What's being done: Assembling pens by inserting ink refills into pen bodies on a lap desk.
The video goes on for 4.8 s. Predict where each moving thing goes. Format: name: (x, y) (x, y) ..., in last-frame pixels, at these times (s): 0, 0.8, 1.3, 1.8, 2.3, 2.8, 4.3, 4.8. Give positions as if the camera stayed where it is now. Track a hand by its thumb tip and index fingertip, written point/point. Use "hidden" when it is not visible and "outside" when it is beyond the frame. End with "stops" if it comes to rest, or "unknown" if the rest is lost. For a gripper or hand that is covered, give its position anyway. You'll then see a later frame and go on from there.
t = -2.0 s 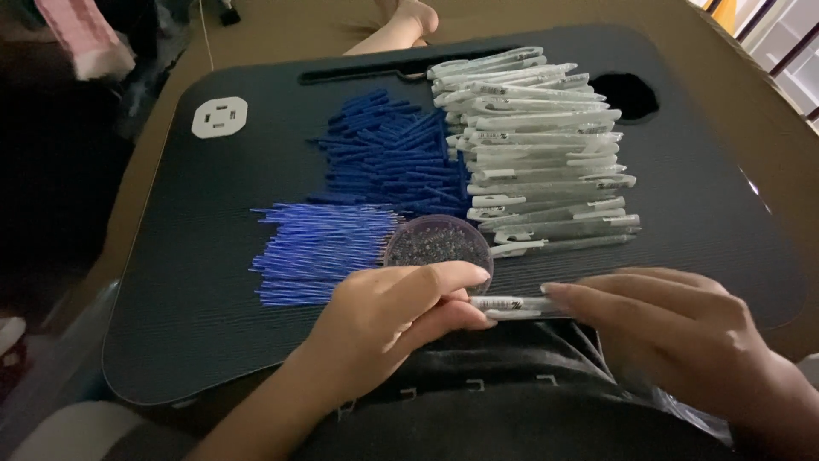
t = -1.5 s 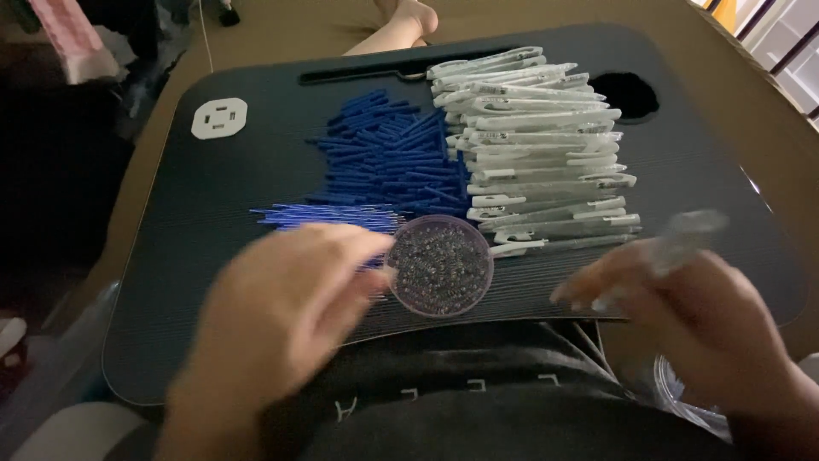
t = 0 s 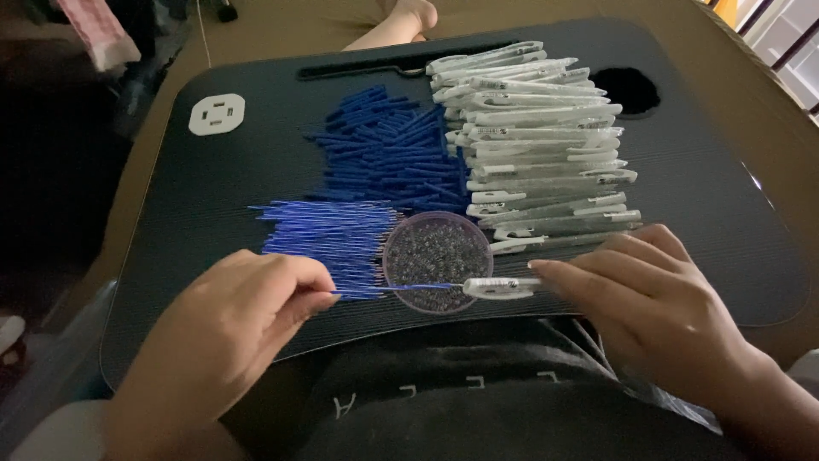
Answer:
white translucent pen body: (525, 288) (633, 241) (583, 251) (585, 247) (587, 244) (550, 232) hidden hidden
left hand: (324, 313)/(323, 303) (417, 268)/(432, 253) (422, 250)/(425, 234) (398, 183)/(404, 183) (405, 174)/(391, 181) (407, 224)/(415, 210) (512, 336)/(485, 341) (502, 330)/(472, 344)
right hand: (568, 292)/(544, 272) (603, 274)/(593, 254) (583, 286)/(569, 263) (585, 281)/(575, 259) (589, 276)/(578, 256) (583, 250)/(568, 232) unknown

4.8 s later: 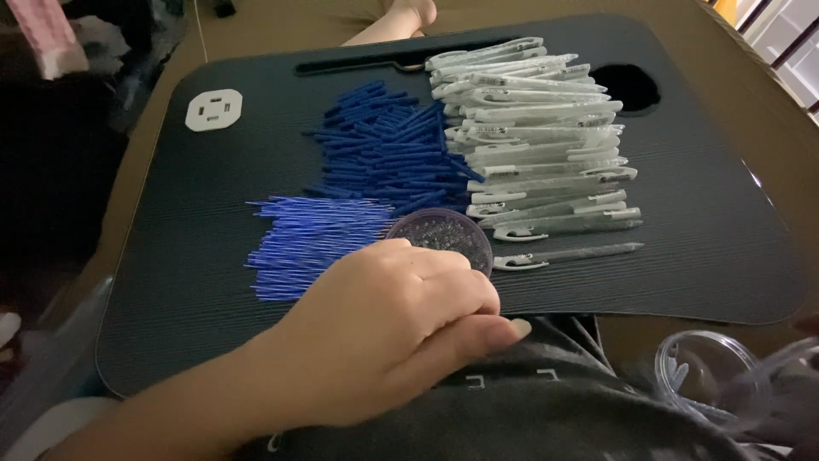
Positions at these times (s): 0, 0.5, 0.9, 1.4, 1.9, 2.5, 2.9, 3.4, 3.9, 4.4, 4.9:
white translucent pen body: (566, 256) (566, 256) (572, 268) (575, 260) (553, 278) (589, 244) (632, 200) (627, 198) stops
dark blue pen plunger: hidden hidden hidden hidden hidden hidden hidden hidden (257, 192) (232, 233) (232, 233)
left hand: (511, 329)/(478, 344) (497, 306)/(464, 319) (431, 254)/(449, 250) (460, 251)/(460, 251) (478, 241)/(480, 238) (468, 237)/(473, 228) (393, 215)/(399, 209) (394, 198)/(393, 195) (229, 173)/(260, 183) (225, 191)/(227, 179) (248, 203)/(249, 209)

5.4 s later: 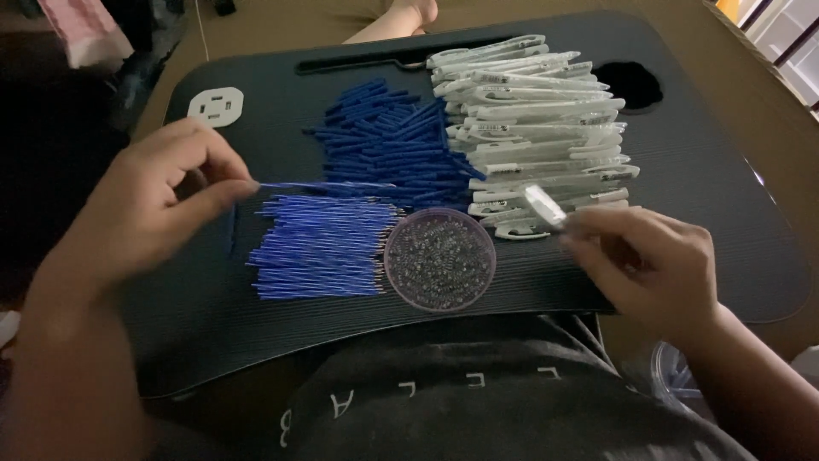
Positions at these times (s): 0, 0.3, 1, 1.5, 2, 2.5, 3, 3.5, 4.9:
white translucent pen body: (561, 220) (531, 238) (570, 227) (622, 200) (600, 220) (516, 305) (528, 307) (532, 314) hidden
thin blue ink refill: (326, 186) (385, 207) (528, 199) hidden hidden hidden hidden hidden hidden
dark blue pen plunger: (232, 230) hidden hidden hidden (248, 219) (412, 287) (448, 290) (455, 313) hidden
left hand: (255, 192)/(237, 192) (303, 207)/(286, 208) (370, 231)/(369, 201) (229, 222)/(228, 208) (254, 218)/(251, 203) (398, 287)/(382, 251) (427, 305)/(402, 294) (458, 334)/(440, 323) (240, 309)/(235, 264)
right hand: (573, 245)/(573, 227) (562, 250)/(560, 239) (585, 239)/(589, 234) (607, 226)/(612, 211) (593, 246)/(602, 232) (540, 315)/(524, 290) (547, 323)/(531, 291) (578, 303)/(571, 307) (727, 371)/(727, 356)

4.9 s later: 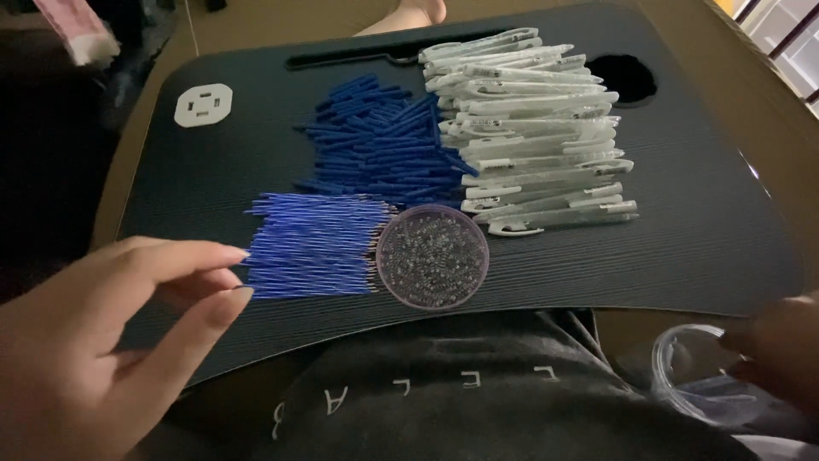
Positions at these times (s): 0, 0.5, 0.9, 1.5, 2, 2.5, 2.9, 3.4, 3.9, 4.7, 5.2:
white translucent pen body: hidden (563, 218) (617, 218) (599, 263) (537, 252) (528, 256) (528, 255) (524, 262) (606, 230) (626, 219) (617, 223)
thin blue ink refill: hidden hidden hidden hidden hidden hidden hidden hidden hidden (308, 202) (293, 186)
small metal spring: hidden hidden hidden hidden (442, 243) (451, 241) (451, 239) (460, 237) (550, 220) (685, 195) (673, 201)
left hand: (234, 309)/(228, 264) (342, 269)/(337, 254) (430, 248)/(421, 243) (439, 247)/(432, 250) (442, 239)/(436, 235) (441, 241)/(434, 232) (440, 238)/(444, 222) (450, 248)/(457, 218) (332, 253)/(333, 208) (247, 233)/(253, 225) (220, 221)/(220, 213)
right hand: (726, 364)/(726, 348) (592, 241)/(574, 214) (628, 229)/(626, 222) (622, 232)/(622, 232) (564, 254)/(565, 249) (547, 267)/(548, 254) (548, 267)/(547, 253) (548, 275)/(542, 260) (574, 257)/(578, 250) (581, 250)/(577, 231) (575, 253)/(571, 236)

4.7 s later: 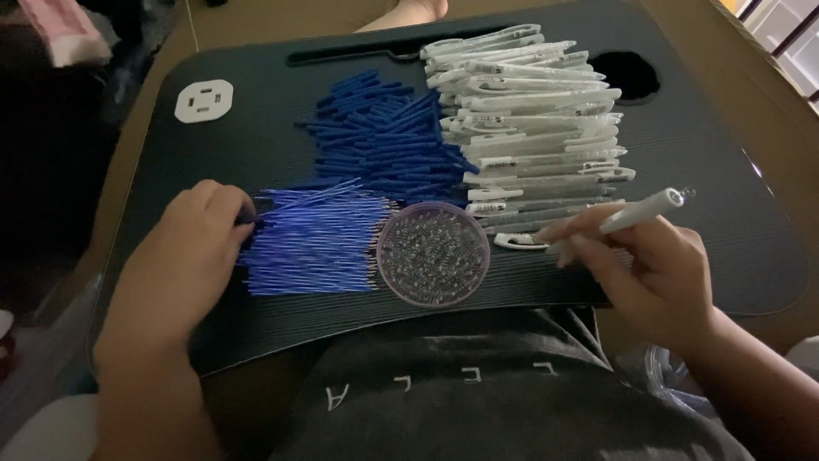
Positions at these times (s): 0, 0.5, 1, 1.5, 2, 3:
white translucent pen body: (627, 218) (618, 222) (521, 249) (518, 256) (519, 257) (608, 232)
thin blue ink refill: (307, 199) (292, 182) (374, 237) (384, 250) (378, 249) (653, 216)
small metal spring: (687, 193) (676, 200) (451, 236) hidden hidden hidden
left hand: (246, 229)/(251, 222) (218, 217)/(219, 209) (287, 257)/(289, 240) (302, 260)/(303, 249) (295, 262)/(297, 249) (366, 169)/(367, 160)
right hand: (582, 248)/(578, 229) (575, 251)/(571, 234) (547, 262)/(539, 249) (543, 267)/(535, 254) (543, 268)/(534, 253) (581, 252)/(591, 245)

